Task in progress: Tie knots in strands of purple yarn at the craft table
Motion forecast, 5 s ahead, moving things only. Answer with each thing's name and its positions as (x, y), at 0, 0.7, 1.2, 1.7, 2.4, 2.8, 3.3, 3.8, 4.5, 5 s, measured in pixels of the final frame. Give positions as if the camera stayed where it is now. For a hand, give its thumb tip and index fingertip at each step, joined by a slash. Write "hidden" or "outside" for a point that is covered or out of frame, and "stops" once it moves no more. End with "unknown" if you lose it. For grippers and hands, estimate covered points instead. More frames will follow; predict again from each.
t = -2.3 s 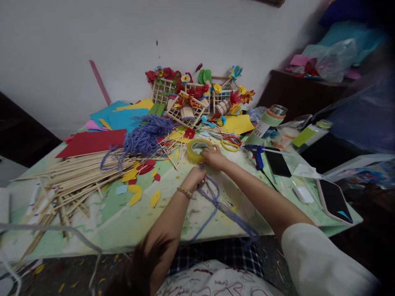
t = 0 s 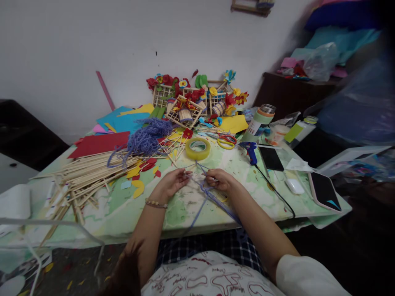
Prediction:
left hand: (185, 170)/(186, 171) (131, 223)/(121, 242) unknown
right hand: (205, 175)/(211, 176) (208, 173)/(214, 172) (208, 173)/(215, 172) (208, 173)/(215, 173) (207, 174)/(215, 174) (205, 175)/(211, 175) (201, 175)/(203, 181) (207, 177)/(209, 179) (298, 200)/(302, 207) (232, 183)/(228, 178)

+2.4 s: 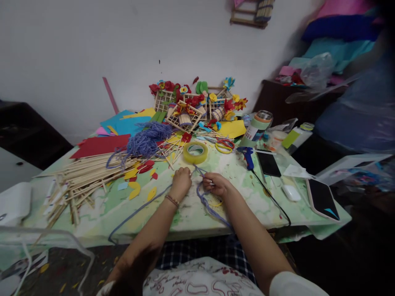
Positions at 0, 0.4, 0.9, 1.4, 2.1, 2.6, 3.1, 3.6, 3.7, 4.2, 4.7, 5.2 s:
knotted purple yarn strands: (200, 188) (200, 190) (199, 195) (206, 191) (199, 188) (199, 189) (199, 186) (200, 194) (201, 194) (195, 192) (191, 198) (195, 197)
left hand: (191, 174)/(191, 174) (185, 177)/(187, 175) (193, 180)/(190, 178) (190, 178)/(186, 178) (185, 177)/(181, 180) (187, 177)/(183, 181) (188, 178)/(185, 181) (191, 178)/(191, 181) (191, 178)/(192, 181) (180, 172)/(178, 173) (186, 180)/(187, 175) (192, 178)/(183, 178)
right hand: (203, 178)/(210, 178) (200, 178)/(206, 179) (196, 179)/(197, 184) (201, 180)/(203, 182) (292, 207)/(296, 215) (225, 187)/(222, 182) (201, 172)/(199, 174) (191, 176)/(195, 177) (192, 176)/(195, 178) (194, 182)/(203, 179) (192, 183)/(201, 180) (200, 179)/(204, 179)

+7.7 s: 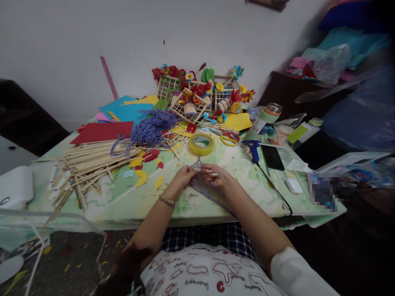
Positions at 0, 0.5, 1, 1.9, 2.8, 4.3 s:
knotted purple yarn strands: (199, 186) (205, 179) (203, 179) (205, 187) (210, 181) (202, 174)
left hand: (199, 172)/(195, 173) (139, 193)/(135, 203) (123, 197)/(122, 195) (196, 171)/(199, 168) (203, 179)/(198, 178) (205, 177)/(204, 179)
right hand: (200, 168)/(204, 168) (207, 167)/(212, 167) (205, 169)/(212, 169) (204, 177)/(210, 174) (225, 179)/(228, 184) (207, 173)/(206, 172)

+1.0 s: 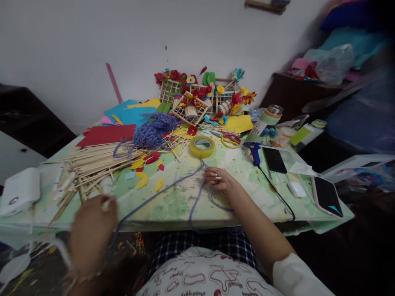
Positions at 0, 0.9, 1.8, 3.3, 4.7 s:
knotted purple yarn strands: (203, 181) (205, 189) (209, 183) (202, 176) (199, 183)
left hand: (123, 198)/(123, 196) (196, 173)/(199, 170) (203, 181)/(198, 181) (205, 179)/(204, 181) (193, 177)/(198, 176)
right hand: (205, 171)/(211, 171) (204, 180)/(210, 176) (225, 182)/(228, 186) (207, 175)/(206, 175) (202, 178)/(207, 176)

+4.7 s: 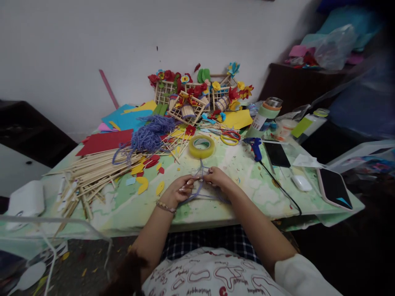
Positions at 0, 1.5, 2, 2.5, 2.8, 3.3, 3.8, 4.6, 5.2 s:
knotted purple yarn strands: (200, 184) (205, 190) (206, 190) (207, 191) (201, 188) (203, 189) (201, 185) (206, 184) (207, 182)
left hand: (193, 179)/(198, 177) (192, 183)/(189, 183) (192, 183)/(188, 182) (192, 183)/(189, 183) (192, 183)/(189, 184) (198, 183)/(196, 181) (189, 181)/(186, 185) unknown

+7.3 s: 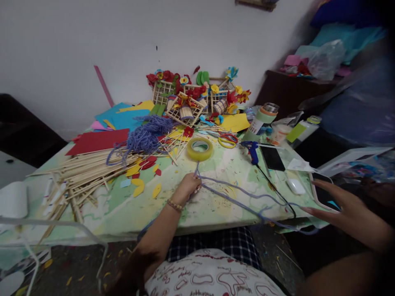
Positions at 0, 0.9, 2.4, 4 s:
left hand: (201, 184)/(199, 183) (200, 183)/(199, 186) (192, 171)/(192, 173) (194, 189)/(191, 192)
right hand: (310, 207)/(310, 182) (208, 173)/(211, 177) (203, 175)/(213, 174) unknown

